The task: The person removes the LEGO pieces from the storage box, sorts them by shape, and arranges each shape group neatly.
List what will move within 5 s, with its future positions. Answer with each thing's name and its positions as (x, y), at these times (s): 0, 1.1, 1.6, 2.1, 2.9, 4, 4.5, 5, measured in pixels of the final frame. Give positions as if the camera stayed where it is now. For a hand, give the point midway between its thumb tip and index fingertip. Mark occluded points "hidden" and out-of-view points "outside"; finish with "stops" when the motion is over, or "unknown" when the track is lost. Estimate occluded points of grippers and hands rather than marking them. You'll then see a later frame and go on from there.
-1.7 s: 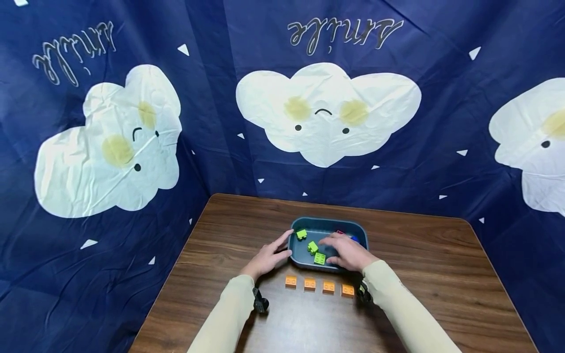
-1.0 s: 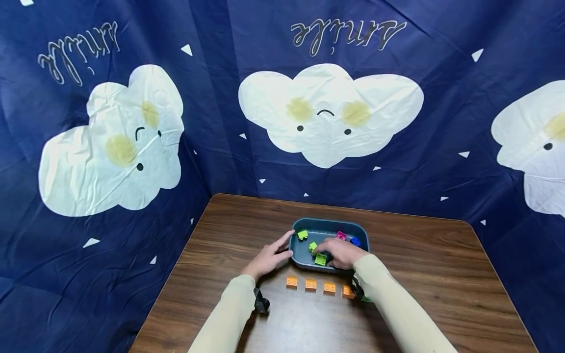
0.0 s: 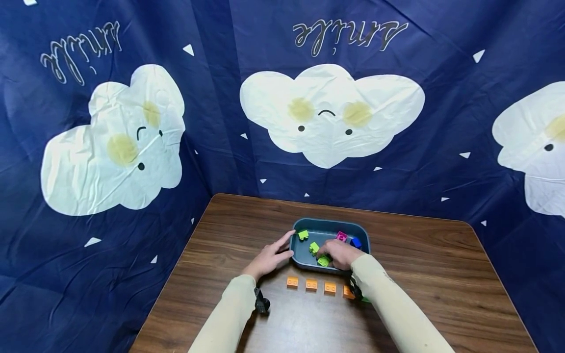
lime green square LEGO brick: (324, 261) (330, 253) (333, 254) (331, 263) (307, 295) (288, 312) (288, 306) (288, 303)
right hand: (316, 262) (319, 254) (321, 256) (320, 265) (295, 298) (276, 314) (276, 309) (277, 306)

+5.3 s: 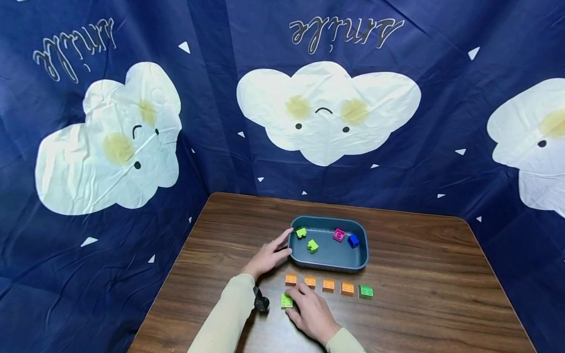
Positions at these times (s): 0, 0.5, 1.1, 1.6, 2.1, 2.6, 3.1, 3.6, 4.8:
right hand: (277, 304) (279, 303) (279, 301) (280, 302) (283, 300) (306, 283) (320, 255) (313, 243) (301, 249)

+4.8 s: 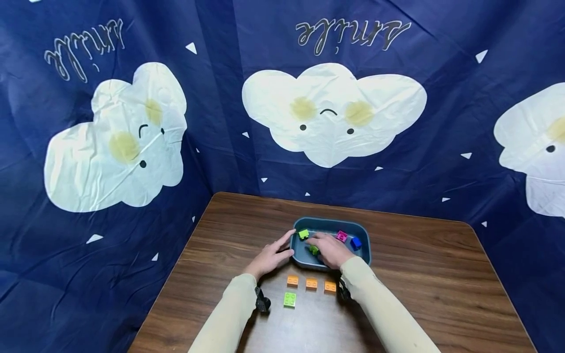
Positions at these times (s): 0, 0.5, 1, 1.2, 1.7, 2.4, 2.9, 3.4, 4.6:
lime green square LEGO brick: (314, 250) (314, 250) (316, 249) (317, 249) (320, 245) (324, 249) (321, 273) (315, 301) (311, 306)
right hand: (304, 250) (304, 252) (307, 251) (307, 250) (310, 247) (314, 252) (311, 276) (305, 303) (301, 309)

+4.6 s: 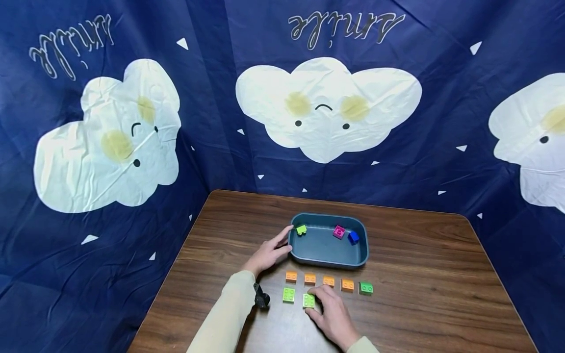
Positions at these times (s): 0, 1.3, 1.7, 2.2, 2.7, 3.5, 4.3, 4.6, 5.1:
right hand: (299, 304) (299, 300) (299, 300) (301, 302) (312, 284) (334, 240) (342, 238) stops

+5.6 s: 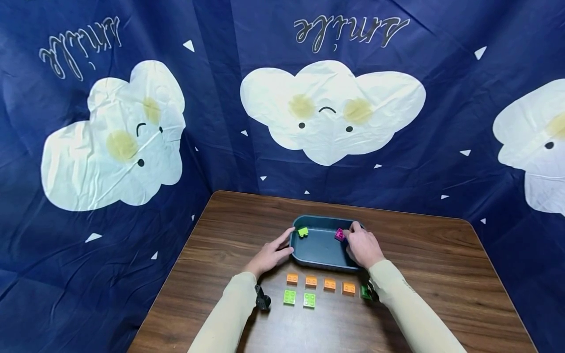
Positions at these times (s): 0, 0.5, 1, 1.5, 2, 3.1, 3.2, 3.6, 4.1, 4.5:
blue square LEGO brick: hidden (344, 242) (342, 244) (339, 262) (332, 292) (329, 302) stops
right hand: (341, 241) (334, 241) (330, 245) (328, 264) (323, 295) (319, 305) (319, 305) (319, 306) (321, 307) (325, 297)

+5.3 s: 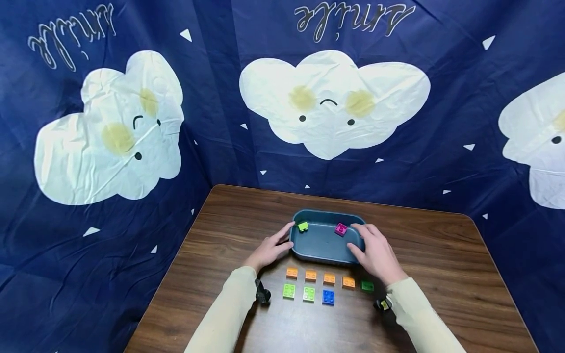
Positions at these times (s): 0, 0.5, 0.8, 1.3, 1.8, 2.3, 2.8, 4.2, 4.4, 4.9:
magenta square LEGO brick: (341, 229) (341, 229) (341, 229) (340, 230) (337, 228) (339, 231) (338, 234) (351, 269) (351, 279) (350, 299)
right hand: (343, 235) (336, 230) (334, 232) (333, 231) (332, 232) (334, 234) (332, 236) (340, 274) (340, 284) (339, 304)

